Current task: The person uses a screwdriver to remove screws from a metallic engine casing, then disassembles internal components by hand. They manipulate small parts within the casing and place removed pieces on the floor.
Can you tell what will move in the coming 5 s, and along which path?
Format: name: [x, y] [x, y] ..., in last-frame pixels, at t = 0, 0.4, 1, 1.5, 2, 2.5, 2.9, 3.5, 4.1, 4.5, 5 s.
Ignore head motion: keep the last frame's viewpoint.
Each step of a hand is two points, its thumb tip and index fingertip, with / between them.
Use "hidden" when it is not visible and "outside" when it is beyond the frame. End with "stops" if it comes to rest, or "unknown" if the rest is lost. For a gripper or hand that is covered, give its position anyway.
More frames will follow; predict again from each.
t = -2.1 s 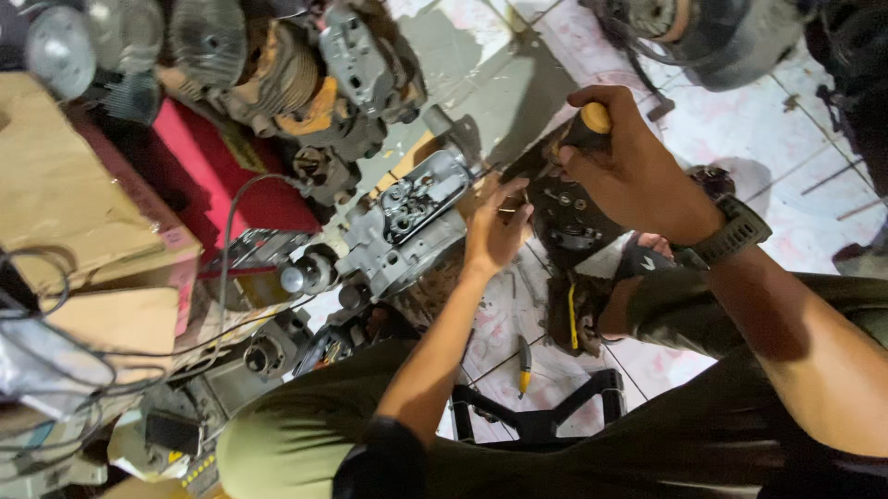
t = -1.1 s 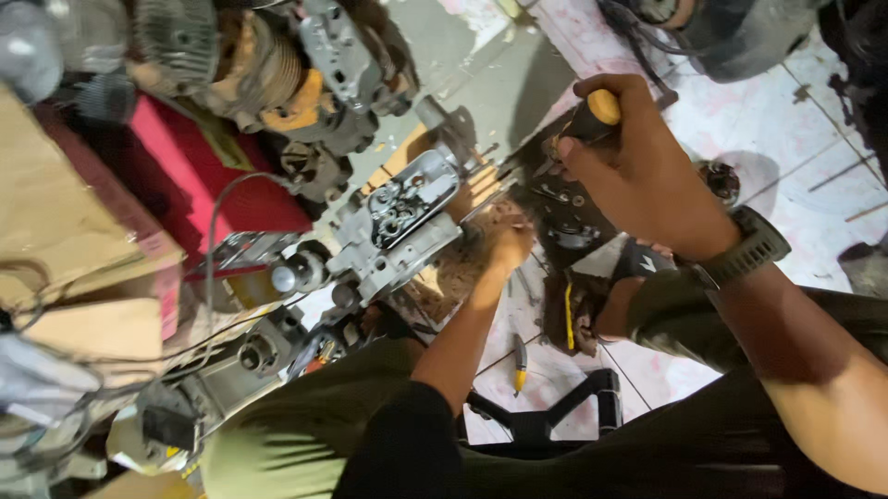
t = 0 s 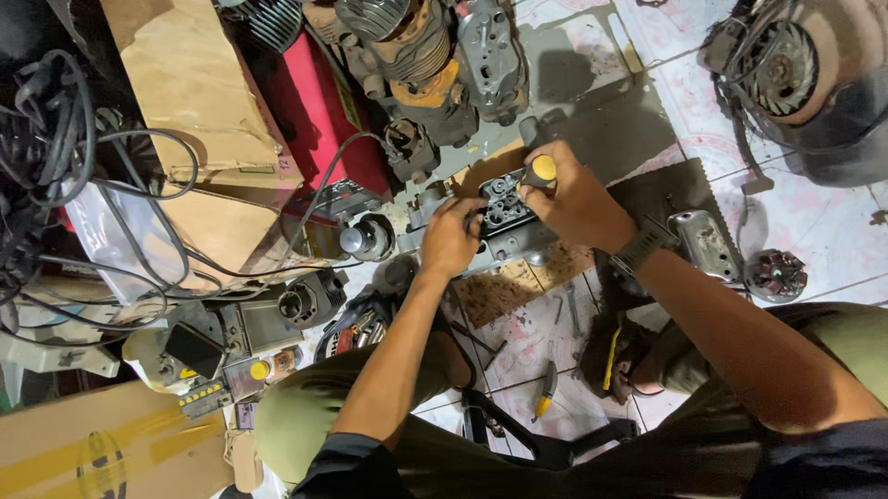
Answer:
yellow and black screwdriver: [536, 175] [518, 181] [510, 184] [506, 189] [509, 187] [504, 193] stops
right hand: [527, 191]/[530, 164] [506, 194]/[518, 171] [497, 200]/[512, 172] [494, 203]/[504, 178] [504, 201]/[503, 177] [501, 206]/[495, 187] [506, 202]/[494, 179] [499, 197]/[488, 180] [503, 202]/[482, 172] [505, 203]/[496, 171] [502, 205]/[489, 185]

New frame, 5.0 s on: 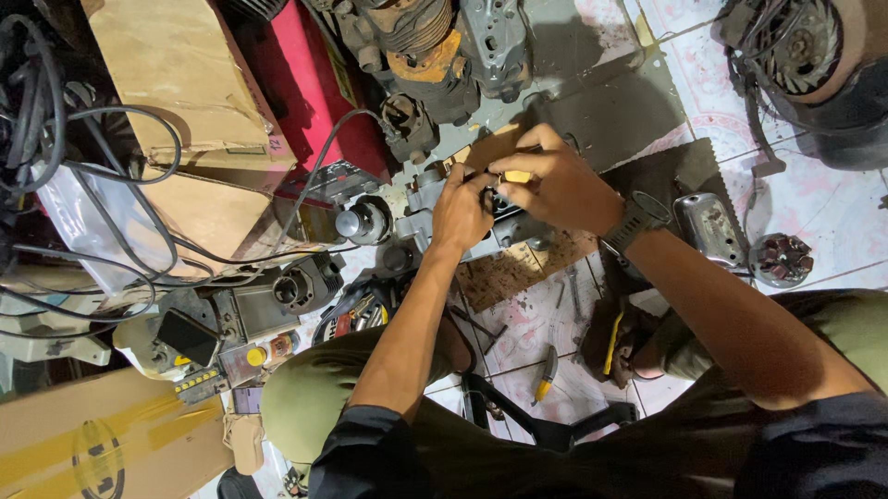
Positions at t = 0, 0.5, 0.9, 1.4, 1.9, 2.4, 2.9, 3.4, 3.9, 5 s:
yellow and black screwdriver: [515, 177] [514, 178] [514, 176] [515, 173] [511, 172] [513, 179] [514, 175] [510, 173] [511, 176] [558, 162]
right hand: [507, 188]/[494, 167] [517, 191]/[496, 174] [521, 188]/[496, 162] [515, 184]/[490, 161] [515, 186]/[489, 160] [507, 188]/[495, 178] [510, 187]/[500, 173] [518, 190]/[479, 159] [515, 188]/[485, 165] [558, 172]/[544, 134]

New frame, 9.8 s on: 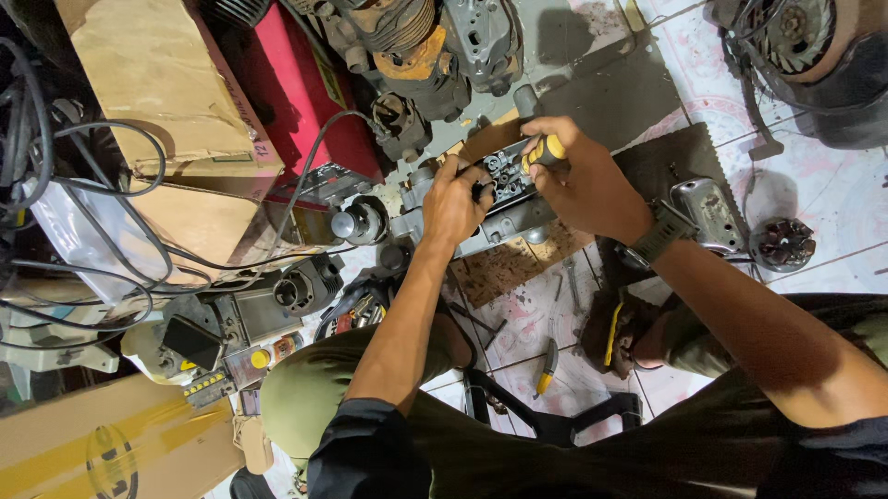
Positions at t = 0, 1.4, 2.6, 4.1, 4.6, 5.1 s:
yellow and black screwdriver: [541, 154] [771, 135] [559, 151] [512, 176] stops
left hand: [488, 192]/[485, 183] [610, 226]/[600, 223] [475, 197]/[482, 186] [500, 204]/[504, 186] [503, 204]/[503, 190] [501, 202]/[500, 181]
right hand: [537, 165]/[528, 123] [777, 139]/[801, 96] [550, 166]/[548, 132] [514, 185]/[507, 158] [517, 191]/[505, 172] [504, 188]/[497, 156]

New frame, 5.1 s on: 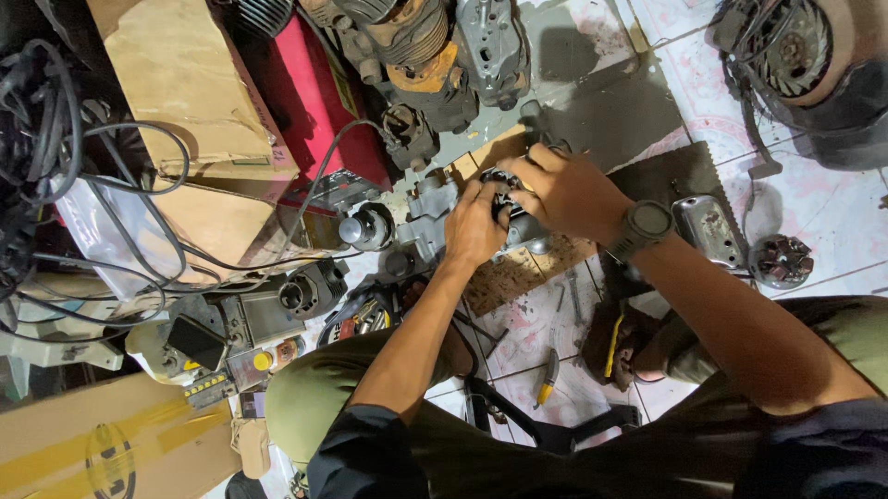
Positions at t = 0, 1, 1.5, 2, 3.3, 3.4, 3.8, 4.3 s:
right hand: [511, 197]/[505, 166] [523, 194]/[512, 170] [529, 200]/[509, 160] [522, 195]/[515, 156] [533, 200]/[524, 166] [537, 199]/[519, 170] [523, 197]/[511, 174] [540, 198]/[515, 178]

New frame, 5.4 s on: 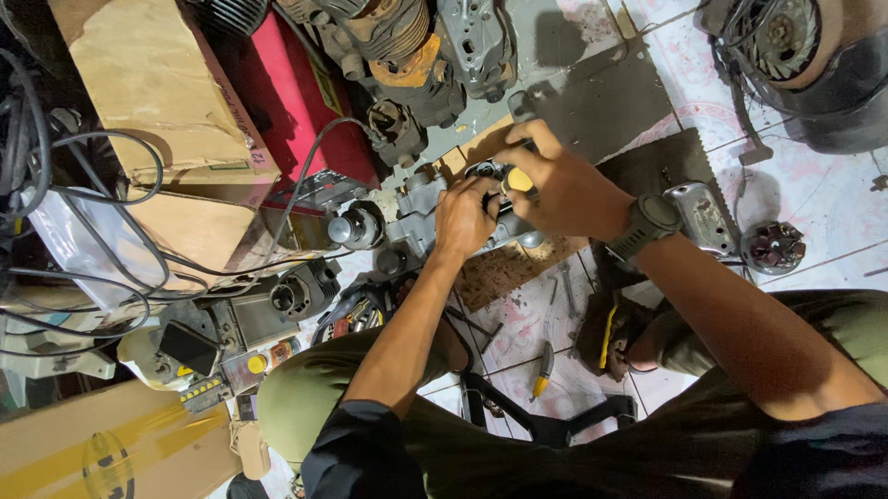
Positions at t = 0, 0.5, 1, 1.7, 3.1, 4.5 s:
yellow and black screwdriver: [516, 183] [517, 187] [518, 182] [514, 181] [519, 175] [770, 148]
left hand: [498, 201]/[499, 192] [496, 203]/[498, 192] [497, 203]/[501, 193] [499, 204]/[497, 192] [498, 196]/[498, 186] [609, 238]/[603, 234]
right hand: [513, 197]/[501, 169] [517, 204]/[504, 190] [522, 196]/[507, 164] [519, 194]/[501, 167] [515, 184]/[495, 164] [764, 158]/[784, 128]

